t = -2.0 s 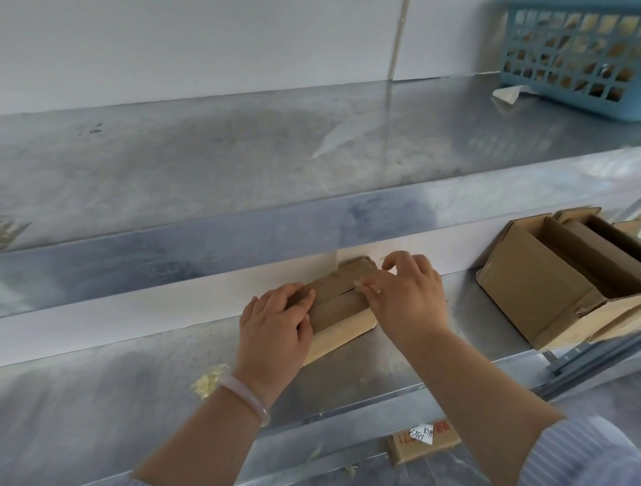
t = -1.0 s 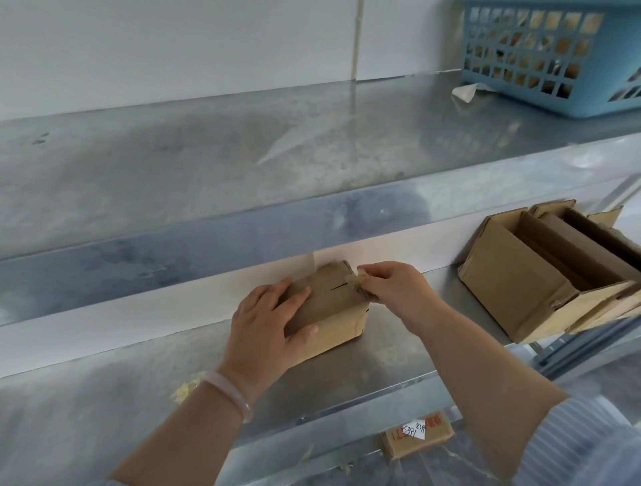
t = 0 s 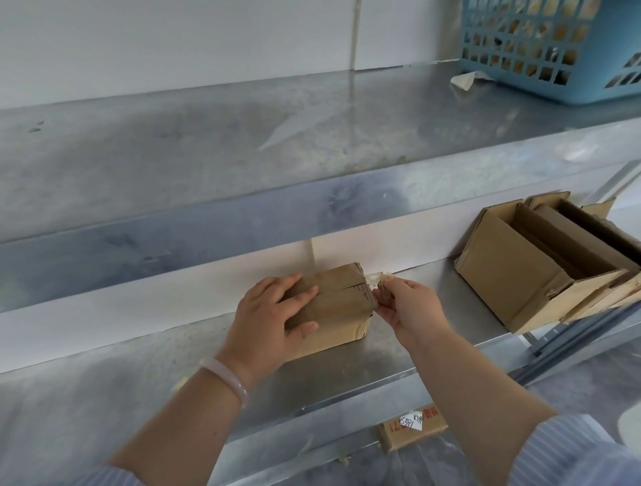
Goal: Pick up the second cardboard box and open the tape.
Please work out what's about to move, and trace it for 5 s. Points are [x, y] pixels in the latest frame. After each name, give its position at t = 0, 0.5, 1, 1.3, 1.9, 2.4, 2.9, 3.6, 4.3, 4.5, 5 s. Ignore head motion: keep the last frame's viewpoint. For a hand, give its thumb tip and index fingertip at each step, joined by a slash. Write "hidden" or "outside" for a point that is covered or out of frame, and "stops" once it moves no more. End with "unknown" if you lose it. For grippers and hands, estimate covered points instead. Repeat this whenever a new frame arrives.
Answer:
small cardboard box with blue-marked label: [325, 313] [324, 313] [321, 313] [321, 313] [325, 310] [324, 313] [327, 315] [328, 316] [323, 316] [309, 329] [300, 322]
crumpled strip of packing tape: [378, 280] [363, 272] [363, 274] [367, 270] [371, 267] [382, 276] [373, 289] [371, 309] [382, 261] [308, 283] [231, 294]
left hand: [315, 322]/[314, 287] [310, 324]/[307, 289] [309, 322]/[307, 287] [310, 323]/[308, 289] [310, 321]/[311, 290] [309, 322]/[310, 292] [309, 322]/[311, 290] [310, 322]/[311, 290] [313, 320]/[310, 286] [308, 289]/[309, 276] [227, 292]/[218, 292]
right hand: [384, 284]/[378, 282] [369, 275]/[360, 266] [362, 287]/[363, 277] [355, 277]/[374, 277] [365, 267]/[376, 271] [378, 276]/[383, 278] [378, 284]/[376, 287] [382, 299]/[366, 300] [376, 268]/[390, 256] [311, 291]/[314, 278] [314, 292]/[305, 263]

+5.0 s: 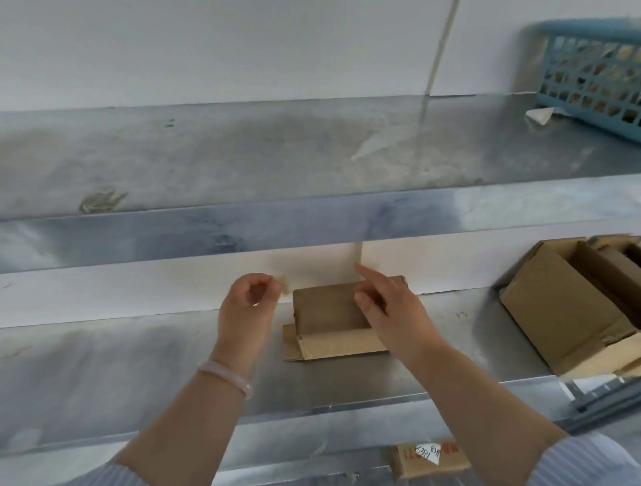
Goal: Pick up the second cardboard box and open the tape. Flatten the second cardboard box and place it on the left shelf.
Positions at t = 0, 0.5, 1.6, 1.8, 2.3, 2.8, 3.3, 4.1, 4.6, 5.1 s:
small cardboard box with blue-marked label: [343, 321] [345, 320] [379, 327] [387, 332] [399, 343] [395, 363] [390, 353] [390, 351] [398, 359] [398, 395]
crumpled strip of packing tape: [281, 285] [233, 345] stops
left hand: [280, 282]/[272, 281] [213, 332]/[213, 317] [340, 298]/[333, 302] [360, 306]/[345, 297] [350, 367]/[345, 307] [389, 398]/[377, 364] [401, 377]/[369, 328] [396, 359]/[372, 320] [377, 364]/[353, 331] [369, 422]/[332, 388]
right hand: [359, 295]/[353, 267] [376, 329]/[374, 305] [418, 322]/[426, 300] [400, 322]/[434, 289] [459, 360]/[446, 330] [458, 383]/[448, 358] [415, 373]/[408, 330] [397, 357]/[395, 312] [418, 358]/[417, 316] [442, 390]/[446, 347]

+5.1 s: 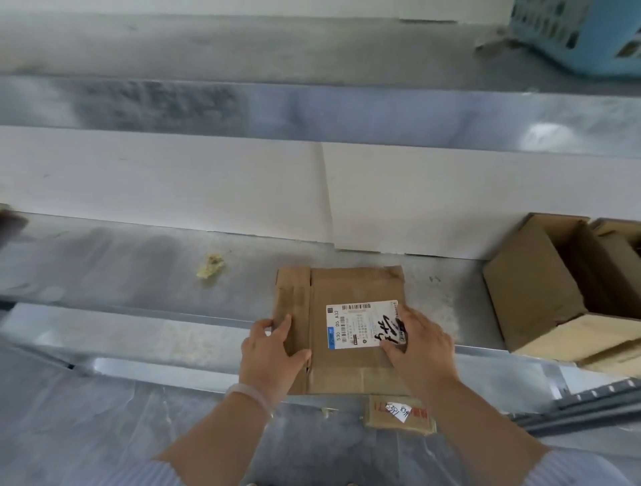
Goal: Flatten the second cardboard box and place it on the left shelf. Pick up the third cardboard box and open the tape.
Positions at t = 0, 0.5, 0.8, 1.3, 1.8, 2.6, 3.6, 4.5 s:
small cardboard box with blue-marked label: [340, 331] [196, 333] [6, 345] outside outside outside hidden hidden
left hand: [306, 345]/[284, 312] [155, 356]/[132, 313] outside outside outside outside outside [397, 341]/[443, 294]
right hand: [382, 336]/[400, 301] [242, 340]/[263, 291] [66, 348]/[91, 294] outside outside outside outside [396, 392]/[485, 387]

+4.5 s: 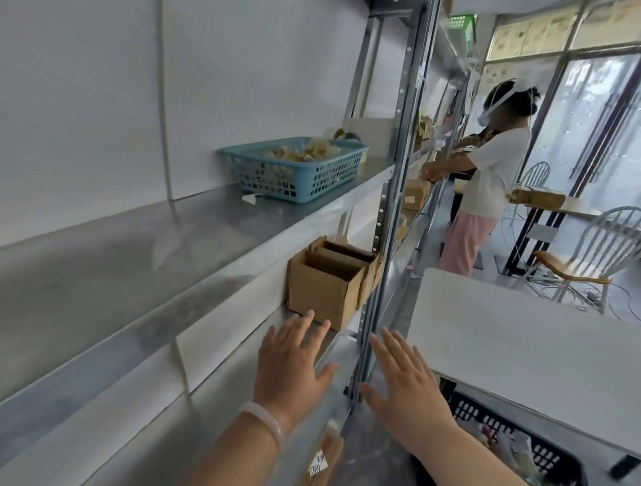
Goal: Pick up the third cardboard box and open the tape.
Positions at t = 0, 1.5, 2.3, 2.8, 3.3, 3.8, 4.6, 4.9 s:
cardboard box with yellow-marked label: [324, 289] [329, 285] [316, 301] [308, 315] [302, 315] [298, 322] [280, 338] [279, 337]
left hand: [335, 357]/[326, 316] [336, 280]/[302, 274] [321, 312]/[300, 286] [311, 337]/[296, 301] [277, 316]/[249, 322] [290, 319]/[253, 312] [267, 362]/[265, 358] [253, 355]/[254, 359]
right hand: [358, 378]/[376, 328] [351, 287]/[337, 284] [327, 284]/[319, 290] [314, 290]/[308, 298] [312, 290]/[301, 273] [303, 327]/[277, 304] [289, 350]/[264, 337] [288, 348]/[263, 337]

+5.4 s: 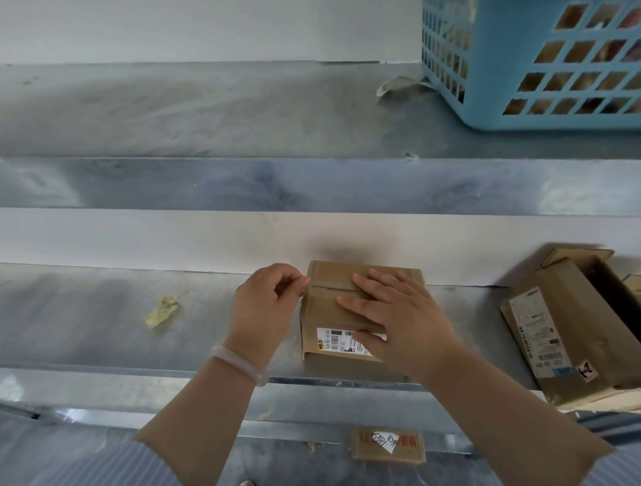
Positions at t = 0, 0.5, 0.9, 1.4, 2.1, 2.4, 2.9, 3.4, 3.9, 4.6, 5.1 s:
cardboard box with yellow-marked label: [361, 313] [363, 313] [364, 312] [360, 313] [362, 315] [360, 317] [361, 330] [358, 328] [358, 327] [357, 330] [357, 333]
left hand: [304, 278]/[303, 285] [301, 300]/[312, 287] [309, 295]/[316, 296] [310, 311]/[317, 298] [306, 300]/[315, 290] [308, 267]/[311, 266] [329, 287]/[332, 293] [316, 294]/[319, 294] [310, 287]/[319, 291] [329, 293]/[321, 307] [320, 304]/[318, 305]
right hand: [351, 333]/[337, 295] [354, 326]/[344, 294] [358, 312]/[348, 283] [356, 322]/[350, 286] [359, 322]/[355, 290] [359, 333]/[357, 297] [360, 352]/[357, 318] [359, 347]/[354, 313] [358, 345]/[355, 310] [356, 349]/[352, 315] [358, 353]/[351, 319]

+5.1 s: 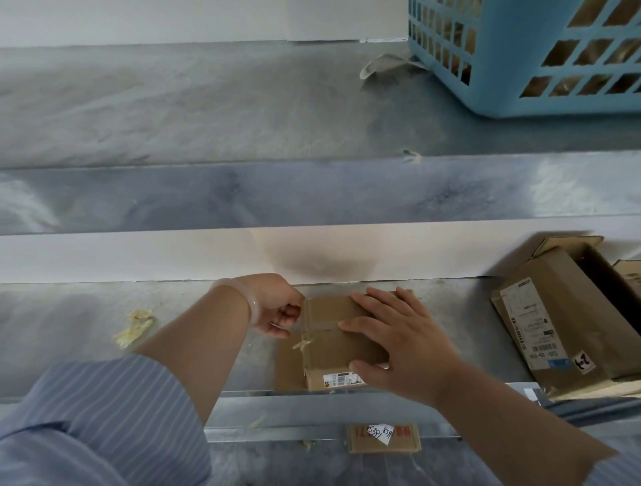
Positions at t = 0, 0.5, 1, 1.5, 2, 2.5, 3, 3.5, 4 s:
cardboard box with yellow-marked label: [349, 341] [349, 343] [345, 345] [338, 351] [333, 344] [329, 344] [354, 346] [357, 341] [359, 333]
left hand: [308, 310]/[305, 311] [298, 315]/[307, 312] [293, 301]/[302, 301] [301, 304]/[300, 297] [293, 304]/[293, 306] [290, 316]/[284, 318] [364, 336]/[369, 293] [367, 331]/[360, 295] [368, 323]/[358, 290]
right hand: [351, 363]/[341, 326] [356, 364]/[343, 315] [353, 368]/[341, 321] [347, 370]/[338, 320] [336, 361]/[331, 312] [326, 359]/[325, 312] [424, 353]/[410, 339] [408, 357]/[412, 358] [415, 347]/[413, 355]

